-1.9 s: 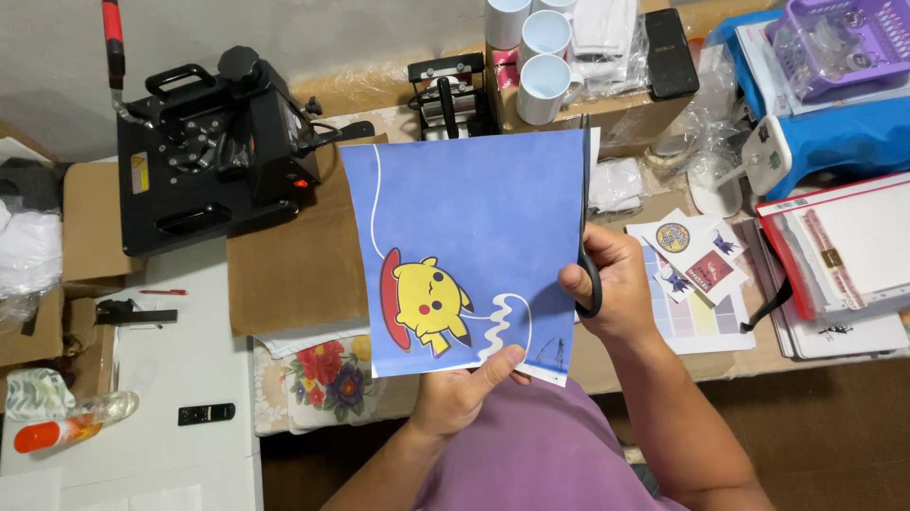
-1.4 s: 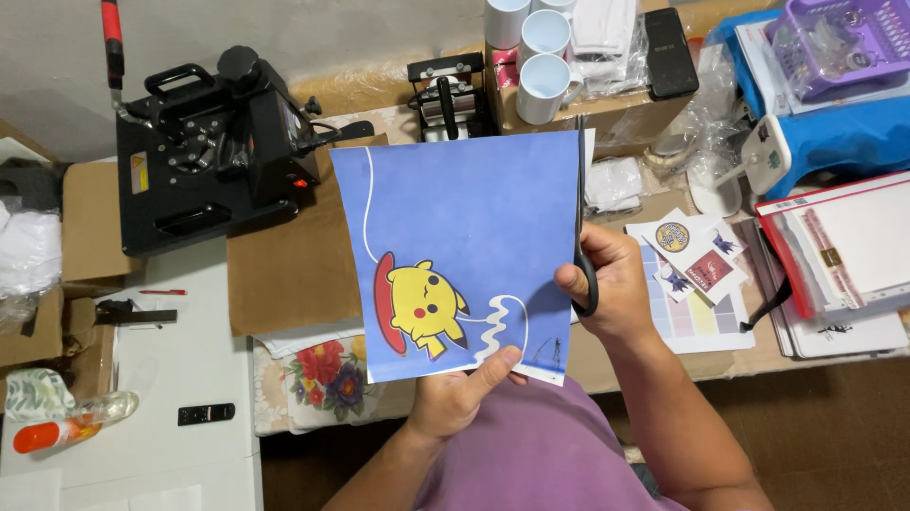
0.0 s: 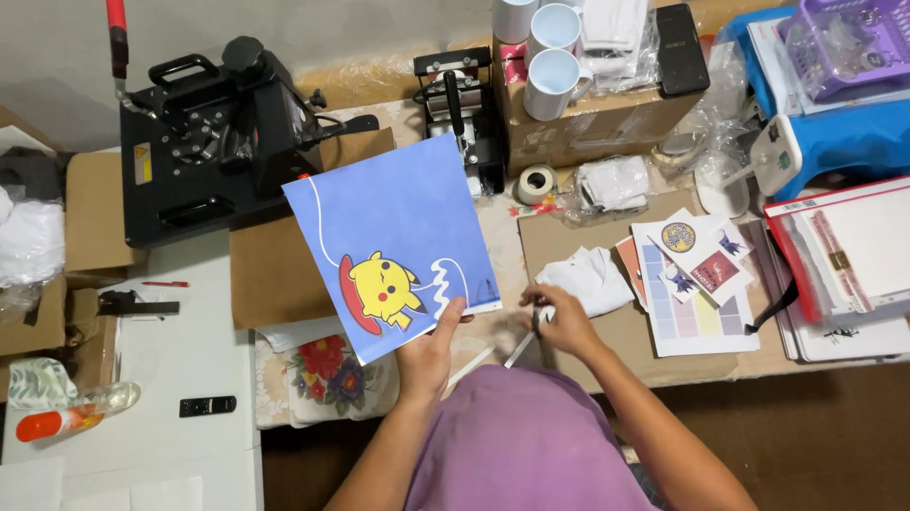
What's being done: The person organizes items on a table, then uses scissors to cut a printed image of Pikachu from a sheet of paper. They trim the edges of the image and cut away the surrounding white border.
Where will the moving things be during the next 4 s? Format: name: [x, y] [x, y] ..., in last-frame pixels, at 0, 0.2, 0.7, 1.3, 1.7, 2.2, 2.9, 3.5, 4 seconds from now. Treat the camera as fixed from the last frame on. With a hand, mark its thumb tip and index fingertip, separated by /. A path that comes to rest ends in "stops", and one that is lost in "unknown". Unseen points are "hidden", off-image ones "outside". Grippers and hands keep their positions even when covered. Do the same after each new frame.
blue Pikachu print sheet: [394, 244] [376, 245] [384, 228] [396, 202] [400, 256] [388, 259] [371, 237] [382, 230] [380, 230]
black-handled scissors: [537, 315] [517, 362] [512, 298] [600, 221] [600, 183] [571, 237] [526, 334] [526, 316] [528, 313]
left hand: [459, 302]/[436, 280] [448, 293]/[420, 274] [436, 283]/[426, 256] [417, 323]/[392, 261] [449, 349]/[432, 289] [480, 321]/[451, 267] [483, 288]/[439, 243] [495, 287]/[454, 237] [498, 284]/[457, 235]
right hand: [517, 321]/[521, 295] [517, 363]/[518, 353] [494, 310]/[511, 288] [523, 247]/[554, 226] [523, 221]/[549, 181] [528, 268]/[537, 228] [503, 379]/[503, 339] [500, 358]/[502, 322] [500, 353]/[503, 319]

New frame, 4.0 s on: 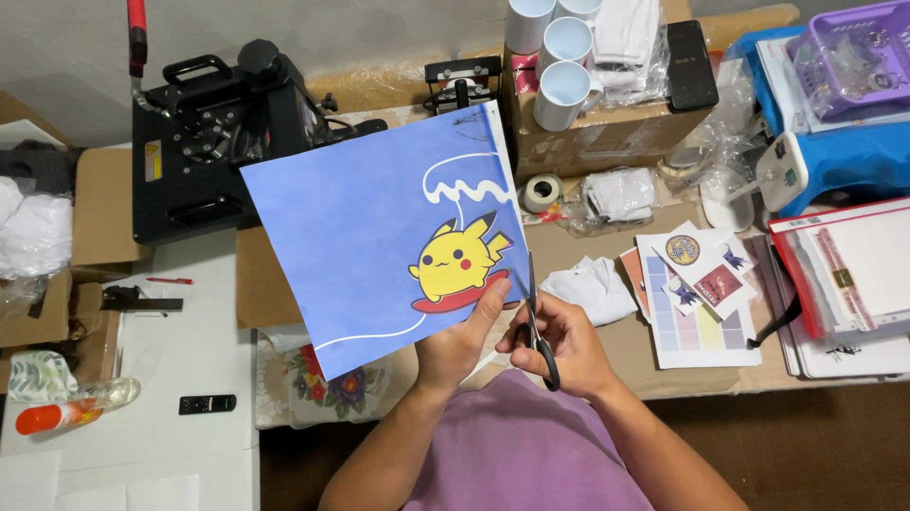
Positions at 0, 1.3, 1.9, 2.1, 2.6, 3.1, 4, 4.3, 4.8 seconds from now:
blue Pikachu print sheet: [391, 234] [395, 235] [399, 240] [407, 244] [413, 255] [416, 264] [430, 275] [433, 279] [448, 291]
black-handled scissors: [535, 321] [535, 314] [538, 310] [542, 308] [545, 302] [549, 299] [559, 288] [560, 286] [581, 285]
left hand: [506, 291]/[468, 241] [510, 295]/[468, 241] [515, 304]/[472, 248] [522, 308]/[479, 251] [526, 316]/[484, 259] [527, 327]/[490, 272] [538, 336]/[514, 284] [551, 339]/[533, 286] [545, 363]/[546, 306]
right hand: [506, 360]/[509, 326] [505, 352]/[518, 331] [507, 350]/[525, 330] [509, 346]/[527, 328] [516, 346]/[533, 325] [522, 352]/[535, 324] [530, 334]/[542, 303] [531, 331]/[543, 303] [557, 334]/[540, 285]

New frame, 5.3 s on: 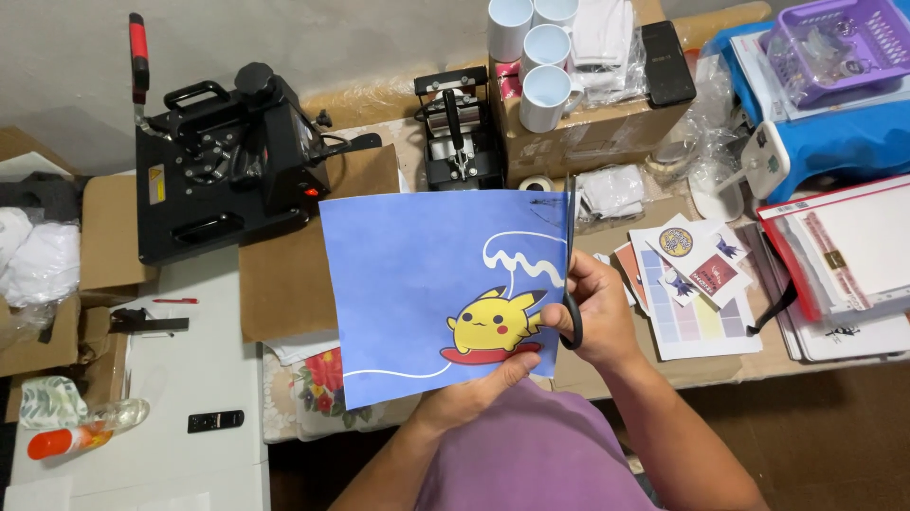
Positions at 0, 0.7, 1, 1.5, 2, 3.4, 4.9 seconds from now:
blue Pikachu print sheet: [446, 292] [410, 277] [406, 269] [403, 267] [439, 303] [454, 318] [454, 318]
black-handled scissors: [570, 270] [558, 258] [556, 281] [525, 331] [525, 330] [546, 322] [619, 281]
white paper strips: [479, 359] [479, 359] [479, 359] [479, 359] [479, 359] [475, 344] [747, 222]
left hand: [537, 352]/[538, 304] [508, 319]/[483, 289] [501, 299]/[489, 297] [473, 297]/[464, 295] [470, 340]/[462, 334] [458, 398]/[455, 395] [604, 289]/[598, 282]
right hand: [547, 315]/[538, 280] [528, 263]/[544, 255] [529, 293]/[541, 287] [514, 350]/[532, 333] [526, 346]/[538, 325] [521, 332]/[550, 316] [603, 296]/[621, 272]

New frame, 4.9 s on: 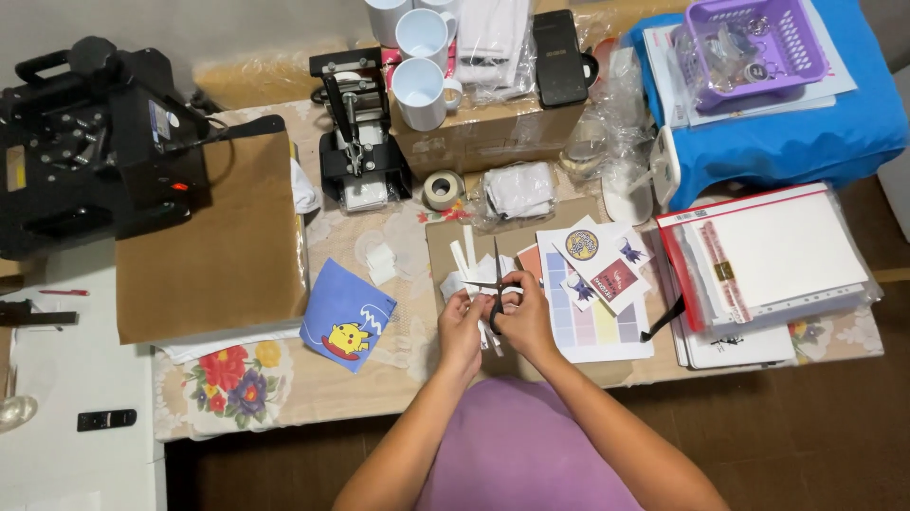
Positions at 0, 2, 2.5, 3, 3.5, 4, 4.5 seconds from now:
black-handled scissors: [499, 287] hidden hidden [657, 449] [729, 305] [710, 258] [665, 244]
white paper strips: [475, 288] [410, 335] [464, 301] [565, 256] [745, 311] [727, 277] [767, 260]
left hand: [482, 296]/[479, 287] [418, 327]/[405, 343] [446, 315]/[453, 321] [534, 258]/[535, 273] [690, 296]/[683, 300] [678, 279]/[671, 277] [705, 284]/[705, 281]

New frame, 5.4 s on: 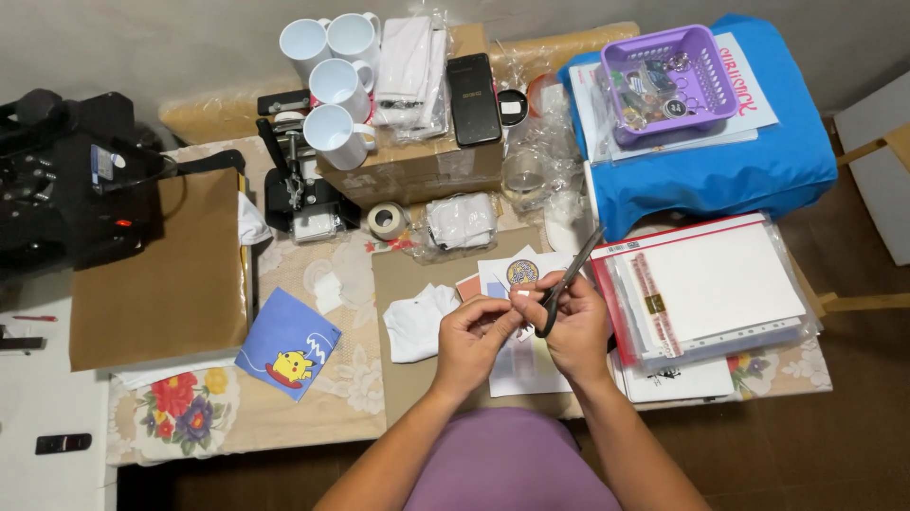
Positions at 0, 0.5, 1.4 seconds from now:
black-handled scissors: [564, 284] [490, 294] [327, 372]
white paper strips: [522, 301] [437, 356] [308, 353]
left hand: [521, 314]/[517, 305] [447, 337]/[455, 341] [304, 339]/[326, 332]
right hand: [517, 301]/[541, 282] [439, 318]/[461, 297] [302, 361]/[311, 342]

